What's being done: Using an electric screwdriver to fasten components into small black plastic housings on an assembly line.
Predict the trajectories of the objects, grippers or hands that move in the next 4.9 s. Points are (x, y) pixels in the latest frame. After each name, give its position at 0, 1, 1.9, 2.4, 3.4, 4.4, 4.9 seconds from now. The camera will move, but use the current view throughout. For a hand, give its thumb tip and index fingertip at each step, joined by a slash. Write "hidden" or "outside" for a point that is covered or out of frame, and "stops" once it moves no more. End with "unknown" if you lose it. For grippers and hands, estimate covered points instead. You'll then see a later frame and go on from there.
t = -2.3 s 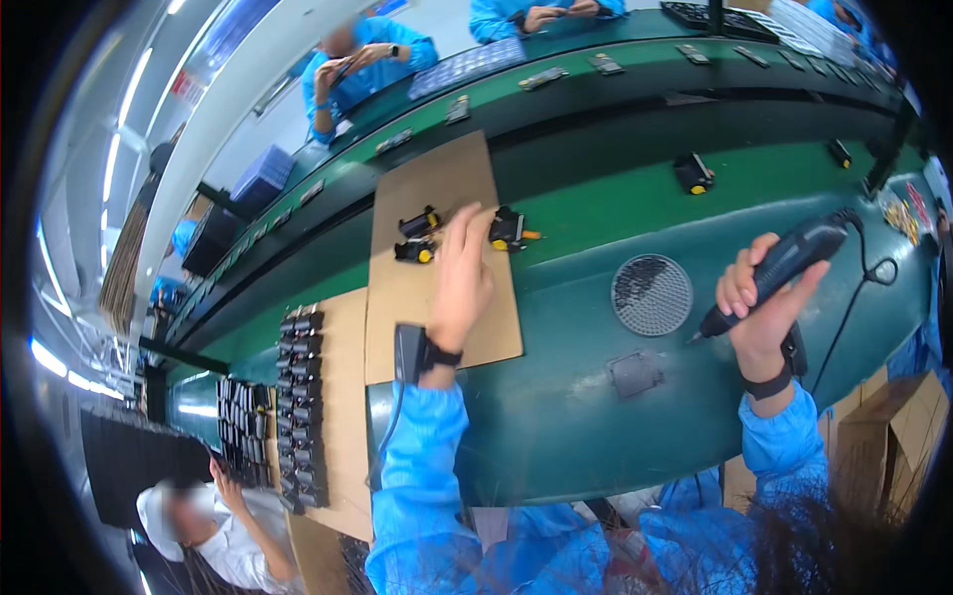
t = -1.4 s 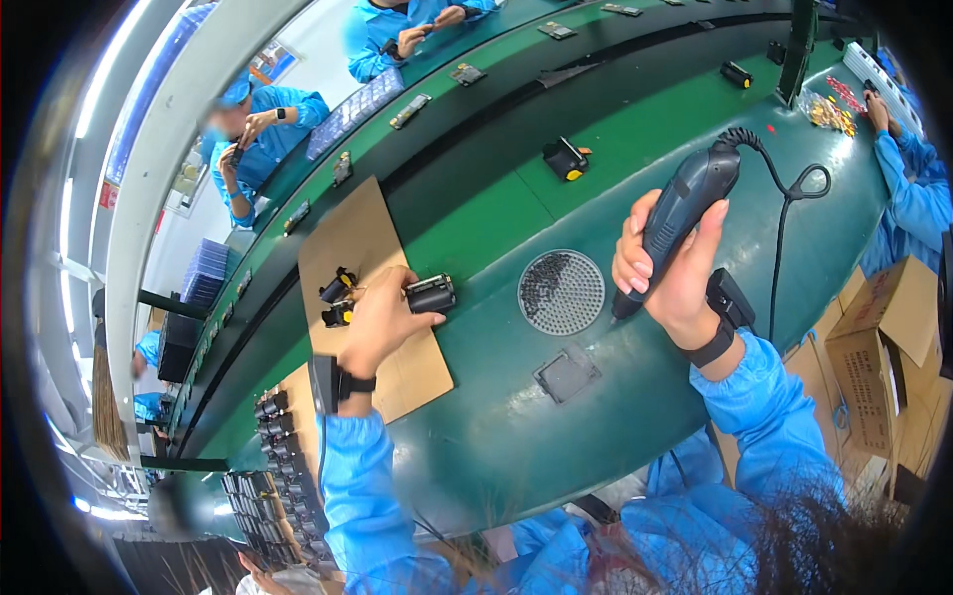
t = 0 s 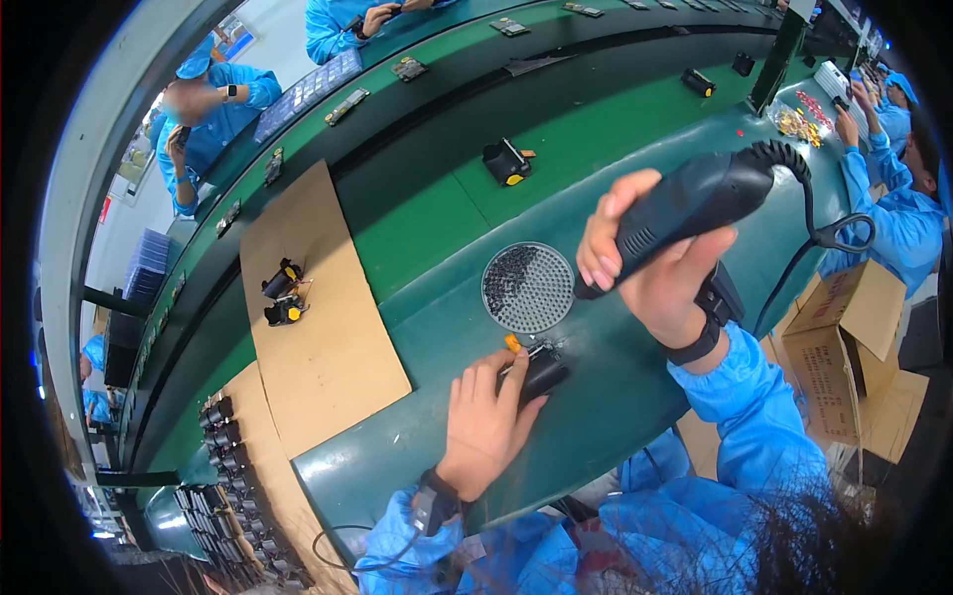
black electric screwdriver: (677, 213) (603, 208) (620, 313) (611, 318) (591, 320) (616, 214) (625, 215)
right hand: (752, 233)/(612, 209) (628, 238)/(553, 223) (705, 355)/(561, 317) (686, 362)/(555, 323) (650, 364)/(533, 331) (673, 232)/(578, 211) (694, 229)/(577, 204)

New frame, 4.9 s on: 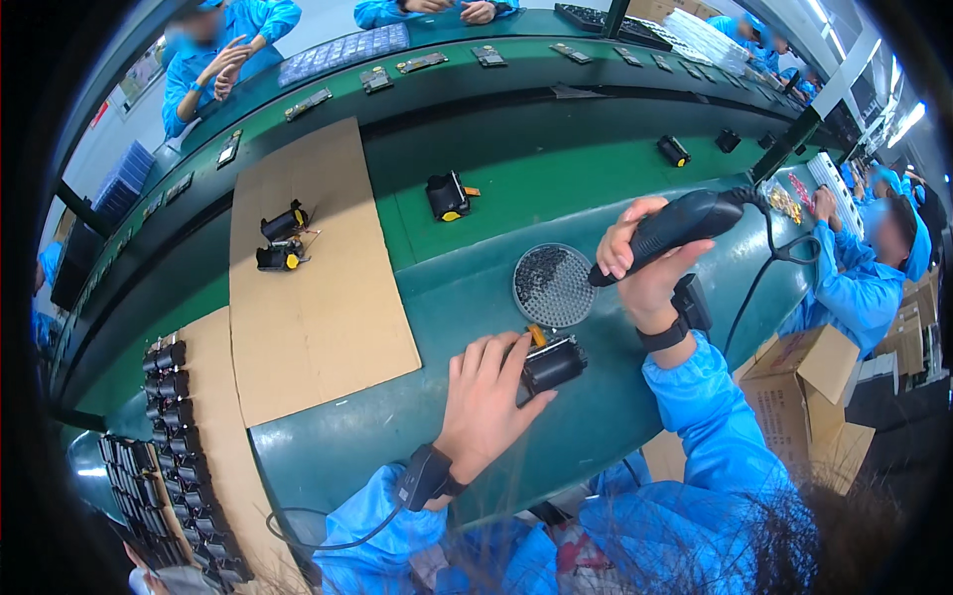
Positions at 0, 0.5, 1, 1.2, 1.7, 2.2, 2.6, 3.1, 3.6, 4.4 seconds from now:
black electric screwdriver: (670, 232) (668, 298) (639, 299) (632, 312) (612, 312) (693, 246) (694, 245) (678, 255) (674, 255) (666, 255)
black plastic housing with yellow wheel: (551, 364) (551, 367) (547, 368) (547, 371) (544, 372) (552, 364) (420, 395) (282, 512) outside hidden
left hand: (545, 395)/(529, 338) (545, 395)/(529, 340) (547, 394)/(528, 341) (546, 396)/(529, 347) (546, 394)/(529, 346) (550, 396)/(539, 342) (449, 420)/(424, 371) (310, 536)/(234, 490) outside (345, 334)/(333, 286)
right hand: (723, 251)/(628, 217) (731, 324)/(613, 300) (702, 324)/(585, 304) (691, 342)/(573, 313) (649, 352)/(549, 323) (750, 252)/(663, 237) (735, 246)/(669, 240) (715, 257)/(649, 249) unknown

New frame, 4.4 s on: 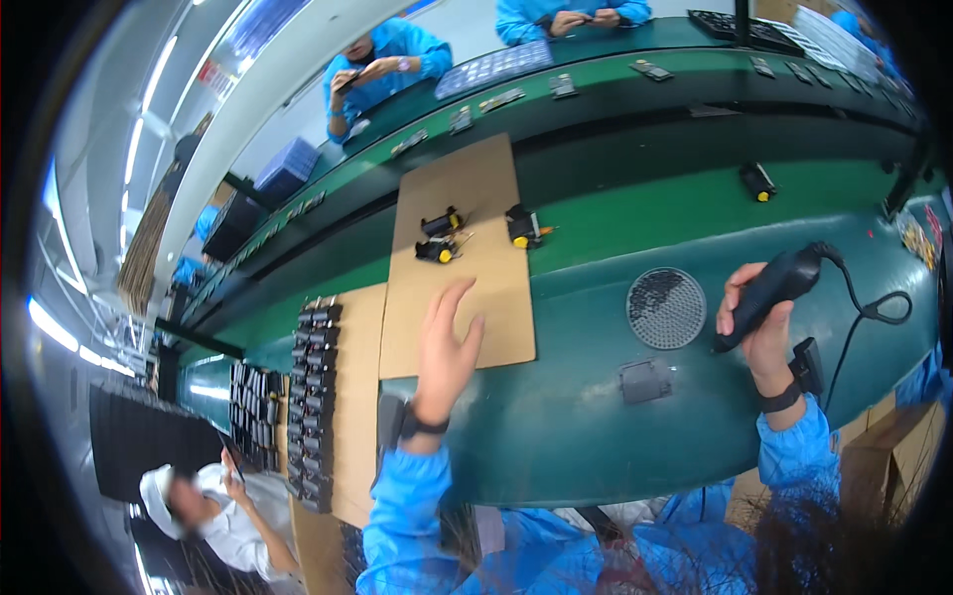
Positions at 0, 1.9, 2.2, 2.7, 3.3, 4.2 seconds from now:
black electric screwdriver: (767, 295) (770, 269) (768, 267) (788, 275) (735, 323) (720, 336)
black plastic housing with yellow wheel: (523, 226) (647, 383) stops
left hand: (477, 322)/(471, 283) (632, 414)/(641, 365) stops
right hand: (793, 311)/(735, 276) (814, 296)/(736, 263) (812, 293)/(735, 260) (849, 301)/(759, 259) (794, 363)/(697, 320) (771, 388)/(675, 335)

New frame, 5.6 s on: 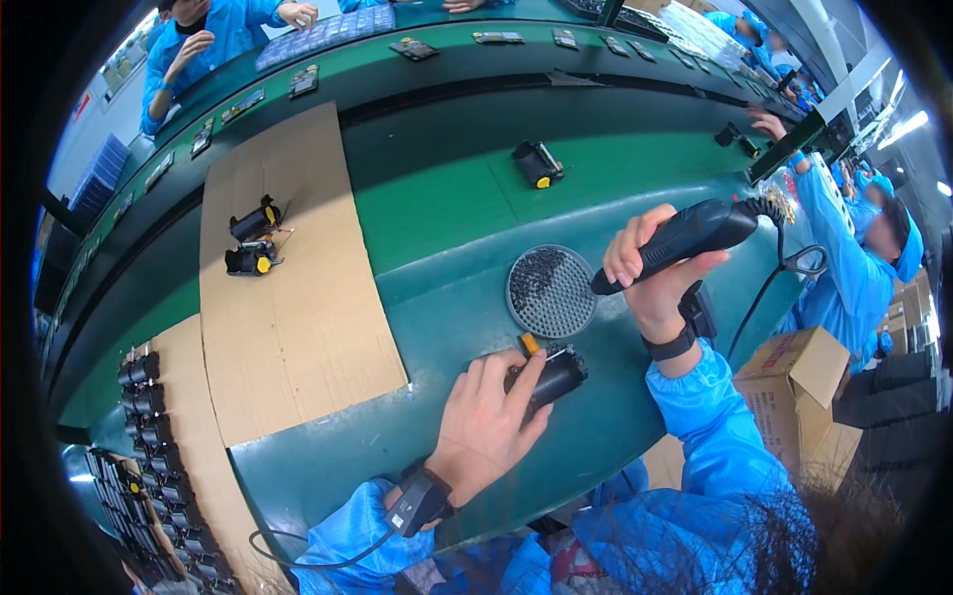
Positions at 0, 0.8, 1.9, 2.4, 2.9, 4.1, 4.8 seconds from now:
black electric screwdriver: (679, 242) (673, 327) (639, 331) (738, 251) (686, 250) (688, 246) (704, 257)
black plastic housing with yellow wheel: (548, 378) (544, 379) (543, 382) (494, 418) (398, 394) (159, 362) (159, 362)
black plastic housing with yellow wheel: (538, 164) (538, 164) (538, 164) (538, 164) (538, 164) (483, 190) (578, 372)
left hand: (540, 409)/(539, 356) (542, 409)/(528, 351) (540, 406)/(529, 353) (509, 429)/(484, 378) (408, 413)/(397, 366) (416, 205)/(461, 171) (546, 401)/(540, 353)
right hand: (737, 262)/(643, 233) (745, 364)/(612, 333) (708, 372)/(571, 349) (794, 259)/(719, 228) (725, 250)/(660, 233) (661, 252)/(658, 235) (711, 276)/(665, 243)

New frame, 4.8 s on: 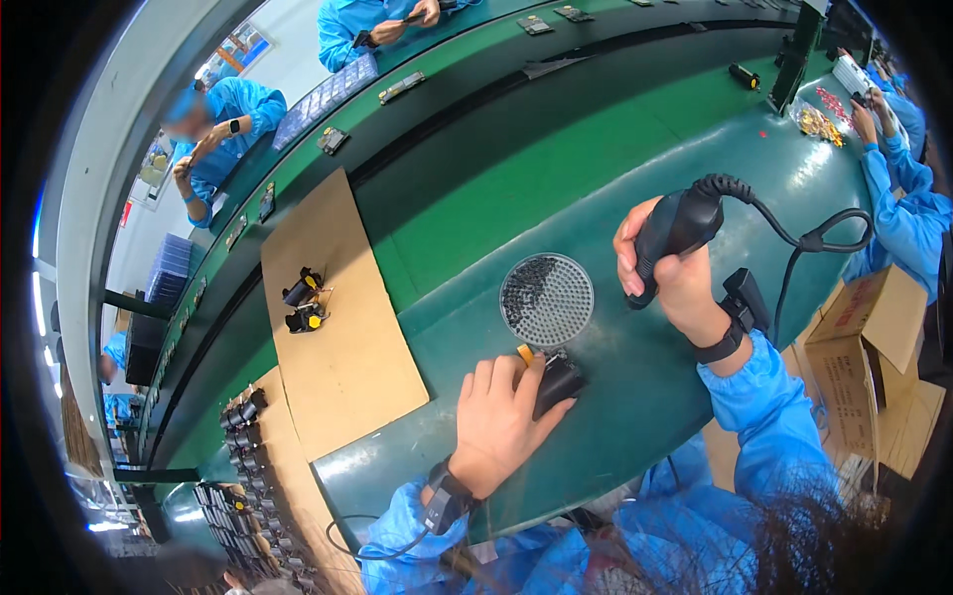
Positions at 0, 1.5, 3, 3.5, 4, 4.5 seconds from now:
black electric screwdriver: (670, 239) (654, 248) (619, 287) (621, 234) stops
black plastic housing with yellow wheel: (554, 382) (521, 391) stops
right hand: (671, 265)/(628, 233) (767, 255)/(625, 228) (717, 308)/(583, 270) (693, 234)/(599, 212) (690, 237)/(600, 211) (677, 253)/(589, 222)

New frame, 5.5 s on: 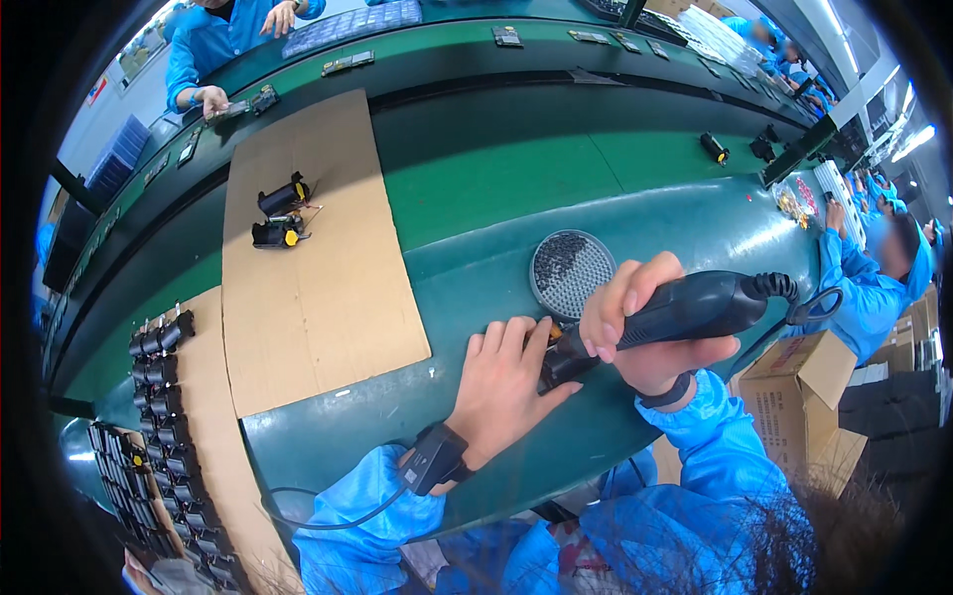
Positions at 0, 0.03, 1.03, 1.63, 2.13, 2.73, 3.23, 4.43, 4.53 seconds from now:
black electric screwdriver: (682, 311) (682, 311) (676, 288) (695, 226) (721, 243) (703, 252) (705, 251) (715, 252) (716, 254)
black plastic housing with yellow wheel: (567, 357) (567, 357) (619, 373) (698, 377) (380, 401) (204, 379) (179, 352) (279, 333) (279, 333)
black plastic housing with yellow wheel: (277, 232) (277, 232) (277, 232) (277, 232) (277, 232) (277, 232) (277, 232) (595, 350) (592, 350)
left hand: (570, 387)/(549, 322) (570, 388)/(550, 323) (565, 387)/(547, 327) (548, 393)/(545, 340) (409, 389)/(402, 335) (221, 382)/(183, 353) (192, 357)/(153, 332) (577, 381)/(583, 322) (574, 378)/(581, 321)
right hand: (754, 361)/(638, 299) (751, 360)/(635, 298) (745, 325)/(618, 277) (681, 238)/(665, 220) (706, 252)/(684, 226) (727, 257)/(684, 224) (728, 252)/(688, 223) (718, 271)/(682, 234) (718, 273)/(683, 235)

